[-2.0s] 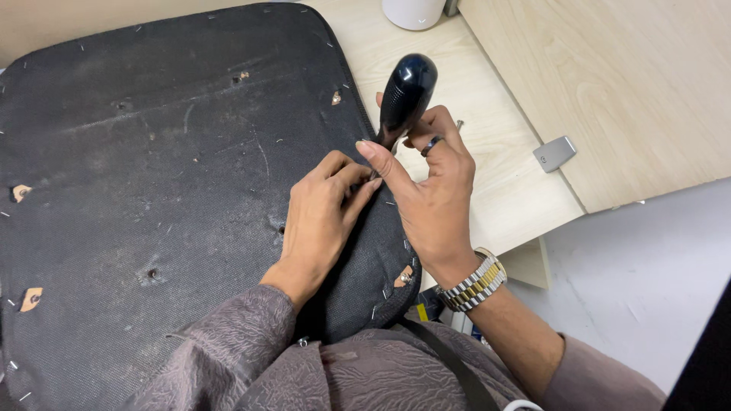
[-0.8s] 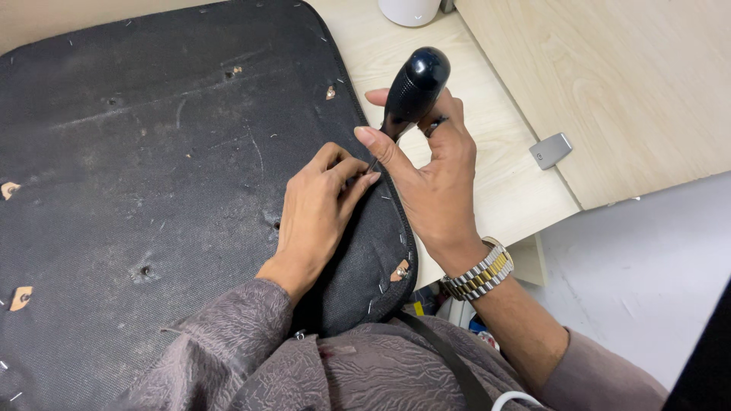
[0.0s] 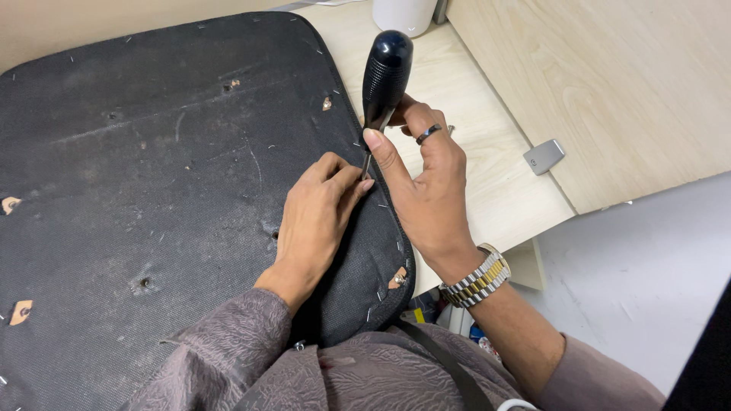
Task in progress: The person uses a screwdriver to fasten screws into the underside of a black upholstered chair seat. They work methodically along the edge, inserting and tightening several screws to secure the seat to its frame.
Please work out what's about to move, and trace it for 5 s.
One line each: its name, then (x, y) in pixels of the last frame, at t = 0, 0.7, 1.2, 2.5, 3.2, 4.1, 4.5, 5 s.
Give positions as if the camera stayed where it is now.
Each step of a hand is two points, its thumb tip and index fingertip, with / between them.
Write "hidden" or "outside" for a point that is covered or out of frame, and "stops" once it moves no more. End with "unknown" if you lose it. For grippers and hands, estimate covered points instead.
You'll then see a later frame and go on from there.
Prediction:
black-handled screwdriver: (382, 97) (372, 99) (365, 103) (348, 107) (372, 106) (384, 101) (400, 100) (392, 93)
right hand: (363, 134)/(379, 114) (354, 136)/(359, 123) (351, 141)/(363, 119) (345, 145)/(350, 126) (360, 143)/(375, 134) (369, 138)/(378, 123) (371, 135)/(389, 122) (360, 131)/(377, 115)

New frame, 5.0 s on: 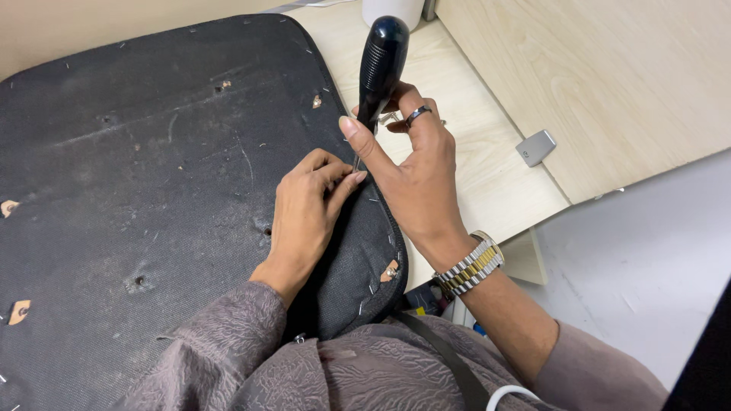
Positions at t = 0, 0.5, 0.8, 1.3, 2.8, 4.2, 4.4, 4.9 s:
black-handled screwdriver: (377, 85) (366, 78) (372, 95) (364, 86) (358, 90) (359, 95) stops
left hand: (360, 176)/(351, 173) (358, 173)/(353, 169) (360, 175)/(350, 174) (359, 174)/(351, 171) (359, 177)/(349, 174) (357, 151)/(358, 145) (356, 151)/(355, 140) (357, 158)/(355, 143)
right hand: (347, 124)/(364, 108) (353, 121)/(368, 81) (338, 128)/(359, 112) (342, 127)/(360, 103) (341, 131)/(352, 113) (351, 129)/(341, 114) (346, 135)/(341, 117) (340, 135)/(336, 116)

